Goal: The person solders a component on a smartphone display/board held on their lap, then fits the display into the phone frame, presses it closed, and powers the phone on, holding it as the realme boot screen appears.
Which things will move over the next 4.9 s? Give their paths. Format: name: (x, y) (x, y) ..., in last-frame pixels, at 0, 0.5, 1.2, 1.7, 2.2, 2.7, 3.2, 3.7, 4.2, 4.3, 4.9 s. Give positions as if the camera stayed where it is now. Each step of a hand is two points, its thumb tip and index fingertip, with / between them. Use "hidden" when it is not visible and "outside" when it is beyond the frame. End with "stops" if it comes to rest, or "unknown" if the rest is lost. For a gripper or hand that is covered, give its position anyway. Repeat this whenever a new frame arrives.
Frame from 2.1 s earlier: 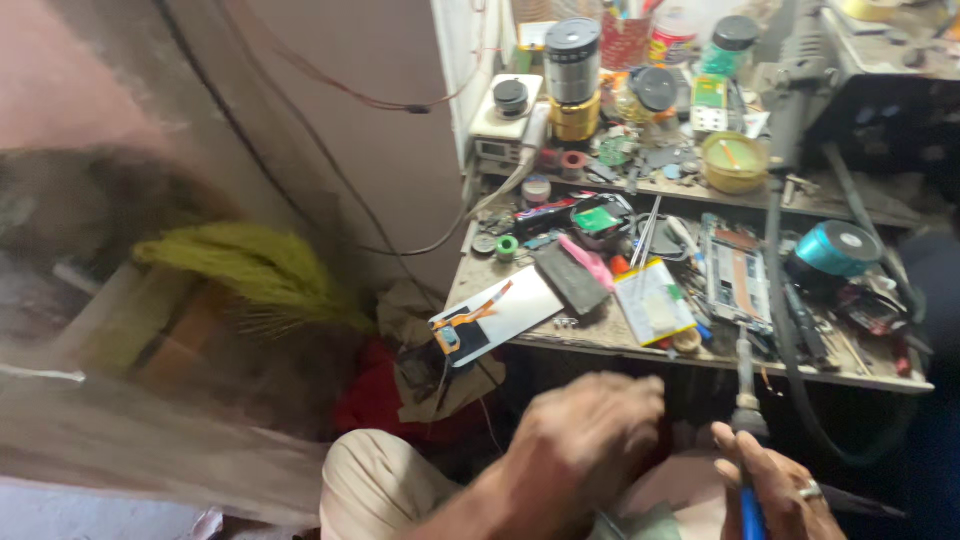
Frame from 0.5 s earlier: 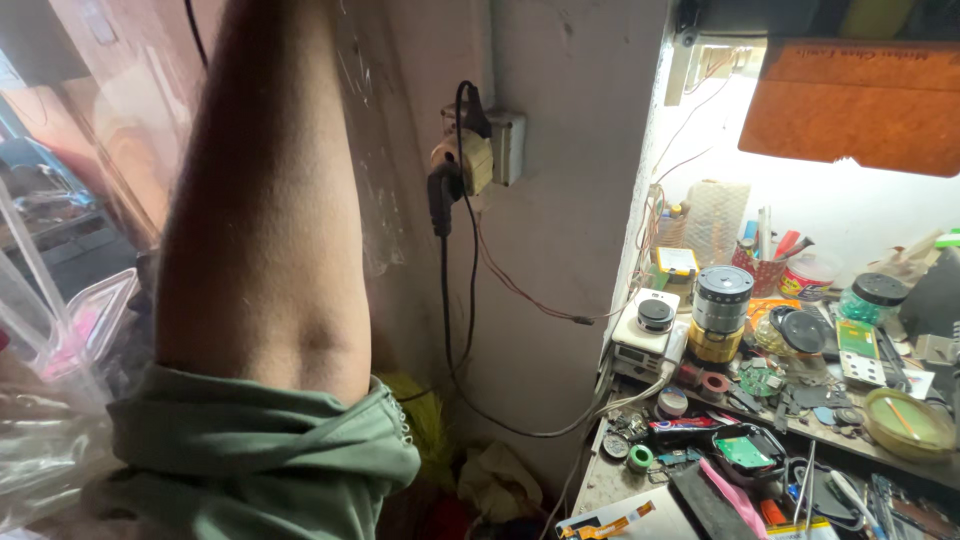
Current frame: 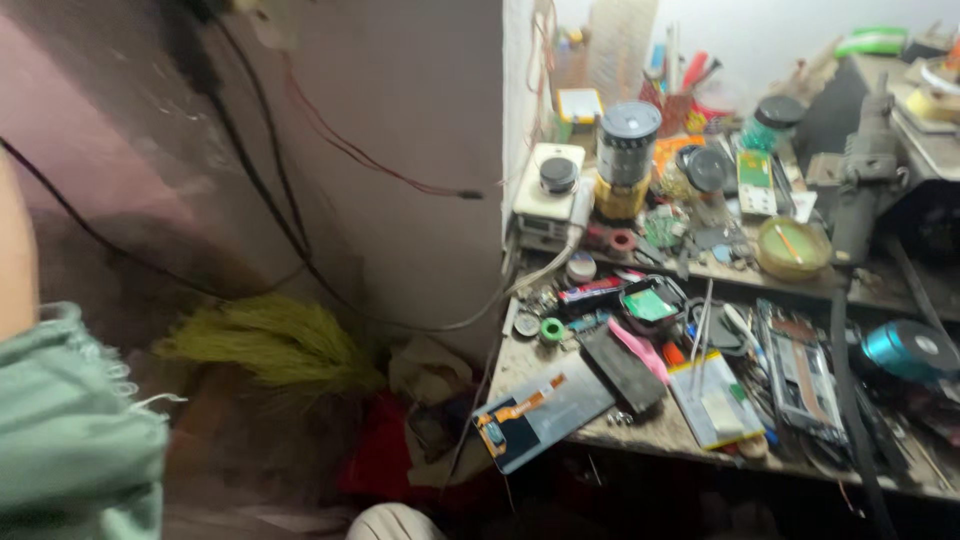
phone display with orange flex cable: (546, 411) (546, 411) (544, 418) (443, 536) outside outside outside outside outside outside outside
small piece of pale tape: (725, 414) (725, 414) (725, 414) (725, 414) (736, 420) (736, 422) (743, 397) outside outside outside outside
right hand: (709, 472)/(719, 435) outside outside/(783, 522) (763, 469)/(764, 440) (747, 441)/(754, 433) (744, 440)/(746, 429) (751, 426)/(757, 420) outside outside outside outside

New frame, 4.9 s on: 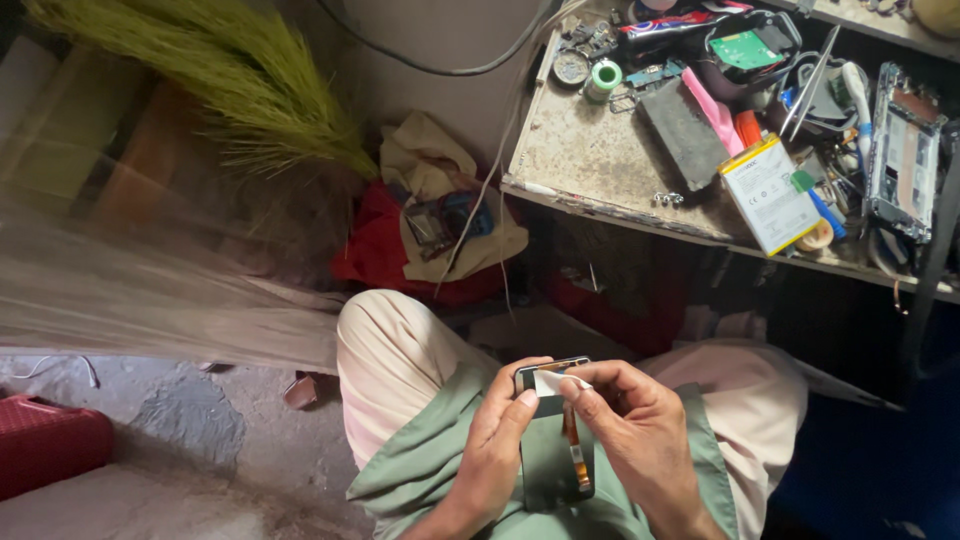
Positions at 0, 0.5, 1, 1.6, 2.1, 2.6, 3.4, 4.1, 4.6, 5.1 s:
left hand: (529, 395)/(548, 365) (524, 394)/(547, 365) (531, 386)/(546, 381) (530, 392)/(537, 387) (535, 402)/(538, 391) (532, 390)/(543, 384) (532, 395)/(541, 389) (529, 402)/(536, 390) (547, 396)/(539, 386) (545, 389)/(543, 380)
right hand: (572, 388)/(564, 381) (566, 391)/(560, 382) (562, 394)/(556, 383) (575, 393)/(573, 390) (577, 393)/(583, 404) (579, 394)/(584, 402) (574, 386)/(581, 393) (572, 388)/(586, 362) (574, 388)/(569, 382) (579, 383)/(571, 374)

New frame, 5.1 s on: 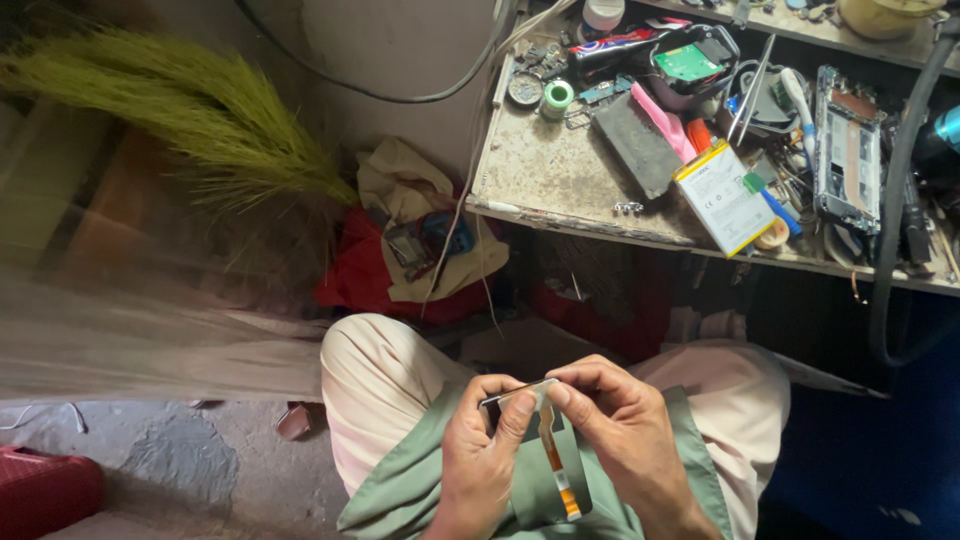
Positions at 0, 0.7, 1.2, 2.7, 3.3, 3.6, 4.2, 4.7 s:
phone display with orange flex cable: (535, 451) (535, 449) (541, 447) (538, 444) (534, 434) (533, 408) (704, 398) (951, 499)
small piece of pale tape: (528, 399) (524, 392) (536, 385) (539, 374) (537, 373) (534, 354) (683, 322) (794, 444)
left hand: (525, 402)/(523, 392) (535, 398)/(523, 375) (515, 390)/(526, 371) (524, 392)/(532, 369) (508, 375)/(525, 370) (511, 361)/(521, 342) (658, 331)/(665, 324) (836, 215)/(801, 163)
right hand: (559, 393)/(551, 385) (552, 389)/(546, 384) (546, 401)/(553, 378) (562, 384)/(557, 377) (567, 373)/(554, 379) (612, 375)/(588, 346) (756, 384)/(752, 332) (938, 426)/(903, 406)

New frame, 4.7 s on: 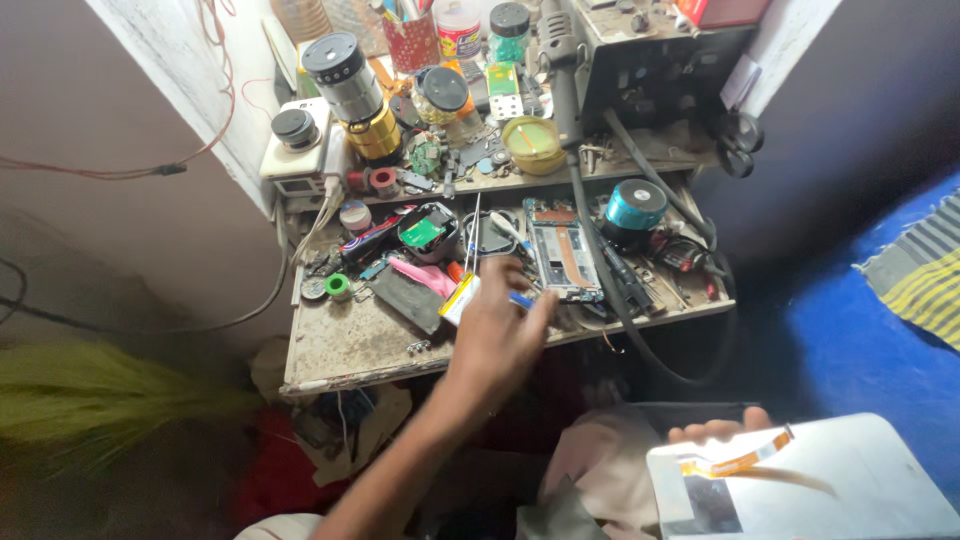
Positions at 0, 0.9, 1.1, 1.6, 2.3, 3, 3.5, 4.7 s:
phone display with orange flex cable: (795, 488) (730, 477) (656, 484) (470, 536) outside outside outside outside
small piece of pale tape: (667, 489) outside outside hidden hidden hidden hidden hidden
phone frame with circuit board: (561, 252) (494, 340) (448, 467) outside outside outside outside outside
left hand: (549, 297)/(512, 270) (448, 378)/(442, 307) (422, 454)/(444, 408) outside/(359, 465) outside/(374, 474) outside/(395, 488) outside (298, 516)/(317, 519)
right hand: (761, 421)/(719, 417) (801, 515)/(693, 425) (712, 509)/(617, 439) outside/(472, 507) outside/(410, 516) outside/(403, 519) outside outside

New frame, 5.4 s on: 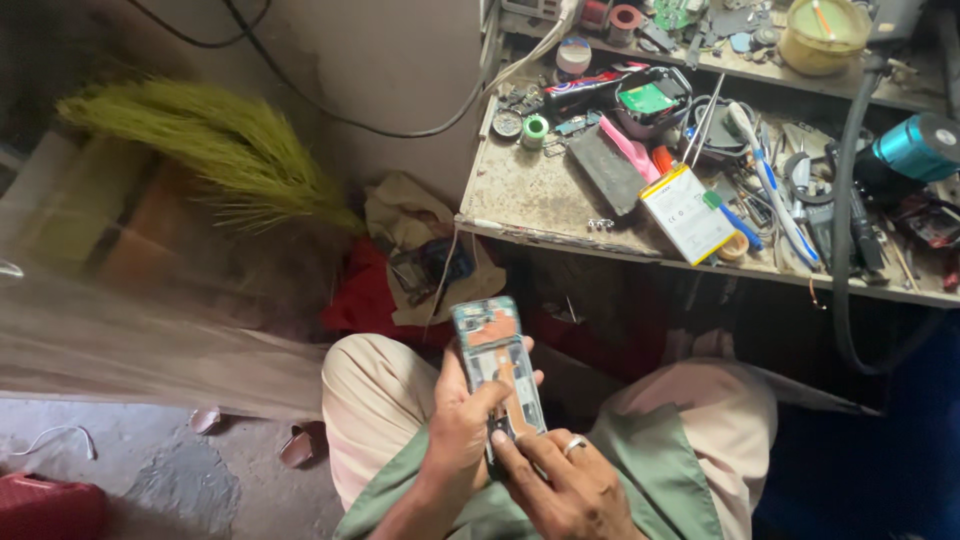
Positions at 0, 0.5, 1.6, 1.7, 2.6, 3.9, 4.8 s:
phone frame with circuit board: (499, 378) (555, 422) (545, 422) (544, 422) (542, 426) (538, 456) (540, 450)
left hand: (505, 381)/(492, 330) (528, 435)/(536, 370) (535, 425)/(538, 402) (534, 426)/(537, 402) (529, 433)/(533, 407) (541, 442)/(532, 448) (551, 429)/(542, 429)
right hand: (515, 466)/(503, 431) (595, 400)/(577, 393) (585, 424)/(577, 412) (584, 422)/(576, 410) (582, 422)/(572, 414) (568, 426)/(567, 422) (567, 422)/(566, 416)

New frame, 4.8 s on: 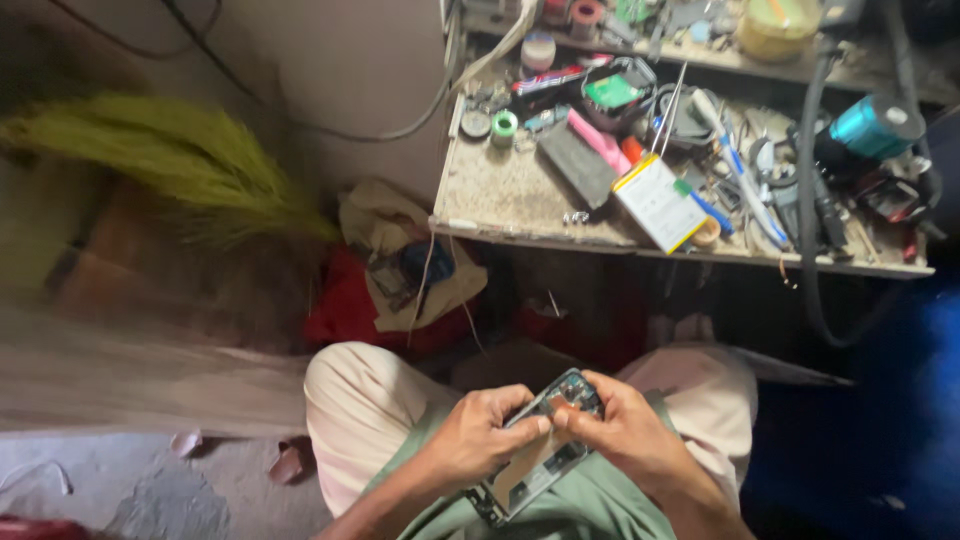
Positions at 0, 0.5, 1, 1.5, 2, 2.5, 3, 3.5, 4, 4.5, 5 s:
phone frame with circuit board: (533, 447) (544, 435) (535, 428) (513, 437) (509, 421) (519, 401) (519, 406) (523, 422) (535, 439) (526, 441) (526, 448)
white phone battery with yellow edges: (660, 202) (660, 202) (660, 202) (659, 202) (721, 230) (541, 411) (527, 426) (528, 440) (539, 461) (530, 466) (529, 474)
left hand: (543, 425)/(533, 426) (539, 427)/(537, 414) (519, 428)/(522, 422) (494, 413)/(504, 405) (492, 400)/(499, 394) (499, 399)/(506, 388) (509, 413)/(509, 394) (508, 426)/(513, 396) (522, 436)/(522, 410) (513, 418)/(516, 412) (516, 423)/(516, 421)
right hand: (558, 416)/(556, 410) (548, 419)/(558, 419) (544, 415)/(543, 398) (647, 240)/(692, 182) (696, 279)/(741, 218) (573, 420)/(572, 392) (553, 422)/(564, 399) (560, 438)/(548, 416) (556, 404)/(549, 395) (552, 412)/(543, 399) (550, 414)/(543, 407)

